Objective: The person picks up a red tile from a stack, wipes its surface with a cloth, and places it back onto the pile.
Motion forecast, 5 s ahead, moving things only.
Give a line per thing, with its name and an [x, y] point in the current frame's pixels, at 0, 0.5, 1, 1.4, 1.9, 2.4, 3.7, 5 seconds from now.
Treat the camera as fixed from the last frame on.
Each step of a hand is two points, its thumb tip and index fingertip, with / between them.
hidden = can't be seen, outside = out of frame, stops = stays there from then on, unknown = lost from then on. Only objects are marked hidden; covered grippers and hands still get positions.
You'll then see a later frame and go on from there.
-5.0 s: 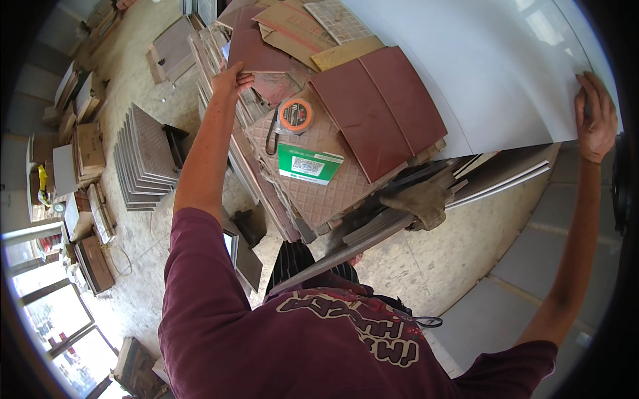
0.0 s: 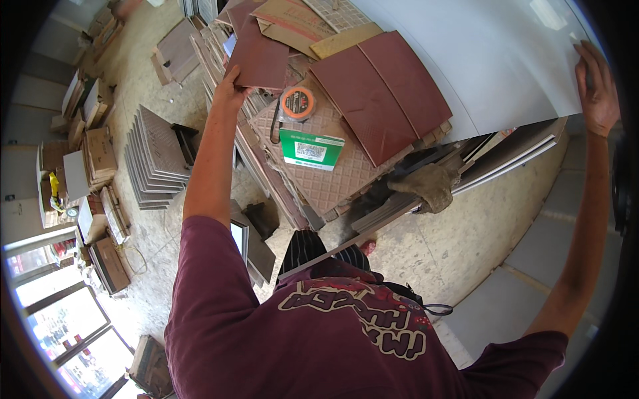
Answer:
red rectangular tile: [260, 55] [229, 76] [182, 131] [234, 193] [362, 235] [426, 292] [437, 288] [447, 252]
gray-brown cloth: [427, 186] [427, 186] [427, 186] [424, 186] [473, 235] [445, 252] [520, 197] [471, 234]
left hand: [237, 64]/[238, 62] [193, 101]/[197, 95] [142, 197]/[151, 172] [182, 260]/[191, 230] [293, 273]/[300, 251] [384, 310]/[386, 286] [366, 320]/[371, 291] [373, 291]/[385, 265]

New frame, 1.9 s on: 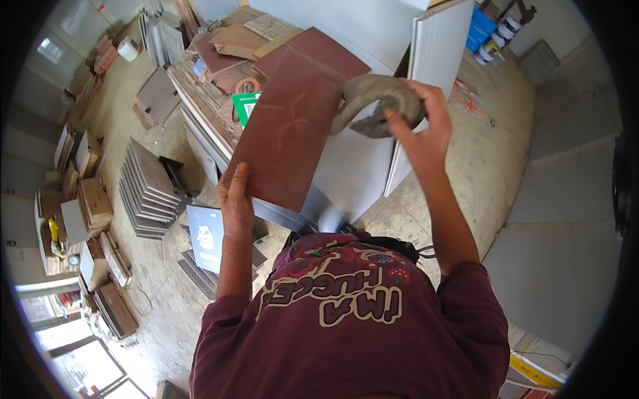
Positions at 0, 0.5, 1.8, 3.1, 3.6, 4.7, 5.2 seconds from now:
red rectangular tile: [288, 128] [358, 159] [364, 148] [348, 106] [366, 105] [306, 109] [315, 128]
gray-brown cloth: [379, 103] [350, 111] [431, 83] [391, 118] [406, 117] [412, 103] [389, 97]
left hand: [240, 166]/[247, 154] [317, 173]/[318, 162] [299, 180]/[304, 165] [295, 145]/[302, 131] [313, 164]/[328, 136] [281, 126]/[276, 106] [295, 155]/[288, 130]
right hand: [393, 114]/[405, 84] [363, 129]/[369, 96] [436, 65]/[451, 53] [388, 117]/[404, 99] [397, 126]/[417, 105] [416, 132]/[424, 99] [391, 119]/[407, 88]

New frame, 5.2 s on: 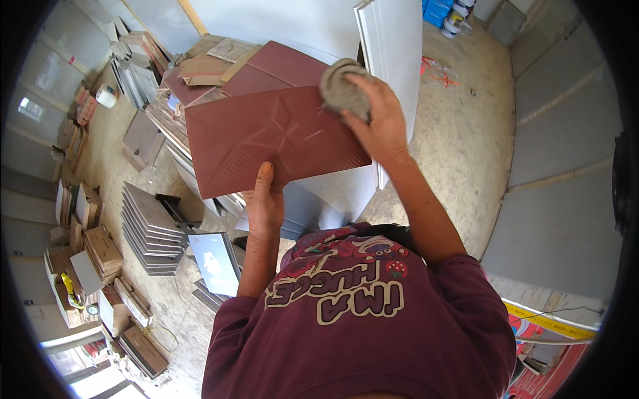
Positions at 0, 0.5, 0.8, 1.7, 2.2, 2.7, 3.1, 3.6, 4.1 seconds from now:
red rectangular tile: [278, 137] [261, 124] [269, 128] [244, 127] [254, 133] [279, 135] [279, 141] [281, 149] [308, 146]
gray-brown cloth: [344, 90] [359, 104] [330, 110] [345, 122] [351, 121] [391, 114] [336, 128] [300, 152] [304, 141]
left hand: [264, 166]/[254, 144] [253, 159]/[247, 139] [264, 158]/[261, 138] [243, 159]/[243, 138] [251, 163]/[239, 143] [271, 160]/[268, 144] [286, 165]/[281, 146] [274, 165]/[277, 147] [269, 136]/[282, 128]
right hand: [347, 111]/[355, 77] [363, 135]/[367, 95] [330, 139]/[325, 101] [344, 148]/[358, 108] [353, 125]/[360, 94] [407, 109]/[406, 72] [343, 124]/[356, 94] [341, 124]/[344, 94] [358, 136]/[354, 138]

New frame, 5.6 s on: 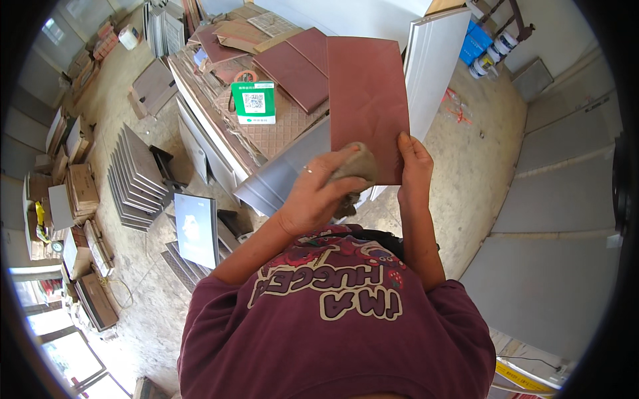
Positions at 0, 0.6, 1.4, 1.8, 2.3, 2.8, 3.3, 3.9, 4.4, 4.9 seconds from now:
red rectangular tile: [366, 108] [353, 116] [278, 122] [282, 132] [303, 98] [375, 40] [328, 48] [315, 47] [312, 49] [321, 55]
gray-brown cloth: [353, 175] [299, 185] [282, 187] [287, 196] [276, 191] [243, 197] [236, 198] [234, 201] [229, 196] [226, 191]
left hand: [344, 188]/[359, 177] [274, 148]/[296, 148] [259, 144]/[267, 136] [262, 152]/[270, 144] [259, 163]/[270, 145] [220, 175]/[230, 157] [214, 176]/[222, 159] [213, 180]/[219, 166] [205, 176]/[216, 165] [207, 173]/[213, 160]
right hand: [403, 136]/[395, 137] [396, 135]/[385, 136] [364, 157]/[345, 151] [345, 167]/[332, 156] [382, 131]/[370, 112] [442, 101]/[434, 83] [378, 67]/[377, 63] [337, 54]/[338, 54] [332, 61]/[333, 60] [337, 71]/[339, 71]

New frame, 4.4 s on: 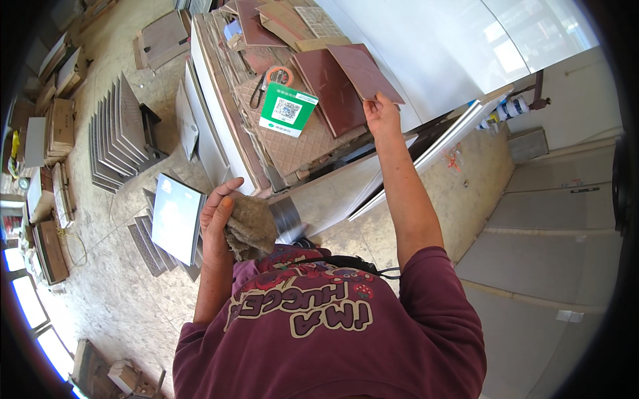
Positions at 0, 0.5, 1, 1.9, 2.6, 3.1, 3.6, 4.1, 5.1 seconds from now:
red rectangular tile: [256, 26] [256, 26] [256, 26] [256, 26] [256, 26] [256, 26] [256, 26] [256, 26] [236, 24]
gray-brown cloth: [250, 226] [248, 219] [245, 215] [245, 208] [241, 205] [242, 192] [277, 179] [391, 202] [394, 208]
left hand: [227, 197]/[238, 182] [227, 192]/[236, 176] [223, 188]/[231, 173] [221, 181]/[230, 170] [217, 181]/[225, 168] [221, 161]/[229, 151] [237, 107]/[248, 107] [257, 48]/[260, 54] [217, 44]/[221, 46]
right hand: [378, 92]/[378, 90] [375, 100]/[375, 100] [382, 105]/[383, 102] [382, 105]/[384, 106] [368, 103]/[384, 95] [303, 120]/[305, 99] [291, 175]/[291, 144] [418, 201]/[419, 177] [421, 208]/[421, 186]

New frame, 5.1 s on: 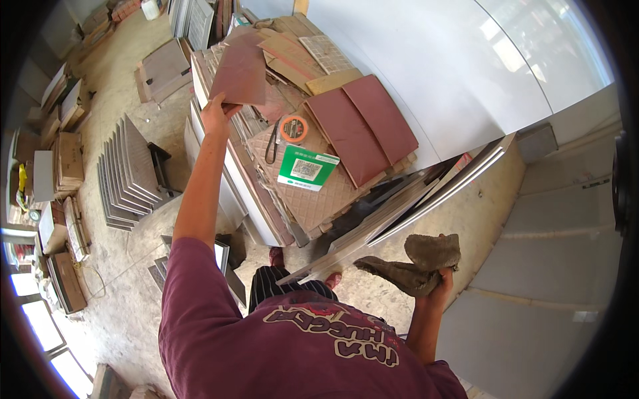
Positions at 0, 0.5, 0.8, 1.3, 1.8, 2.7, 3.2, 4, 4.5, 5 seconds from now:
red rectangular tile: [240, 70] [181, 129] [225, 170] [406, 279] [427, 286] [428, 310] [443, 289] [432, 293] [447, 289] [455, 285]
gray-brown cloth: [417, 263] [445, 251] [490, 240] [444, 229] [427, 244] [456, 241] [473, 234] [489, 213] [479, 271] [489, 219]
left hand: [222, 93]/[227, 94] [157, 173]/[163, 168] [178, 219]/[185, 209] [326, 275]/[332, 282] [340, 297]/[346, 300] [339, 319]/[349, 314] [368, 312]/[380, 297] [474, 226]/[498, 223] [464, 278]/[483, 281] [474, 228]/[498, 228]
right hand: [443, 265]/[443, 239] [471, 254]/[465, 238] [523, 252]/[518, 226] [469, 235]/[496, 196] [435, 261]/[467, 241] [478, 273]/[511, 234] [434, 294]/[433, 270] [422, 308]/[423, 286] [431, 307]/[435, 286] [439, 308]/[445, 286]

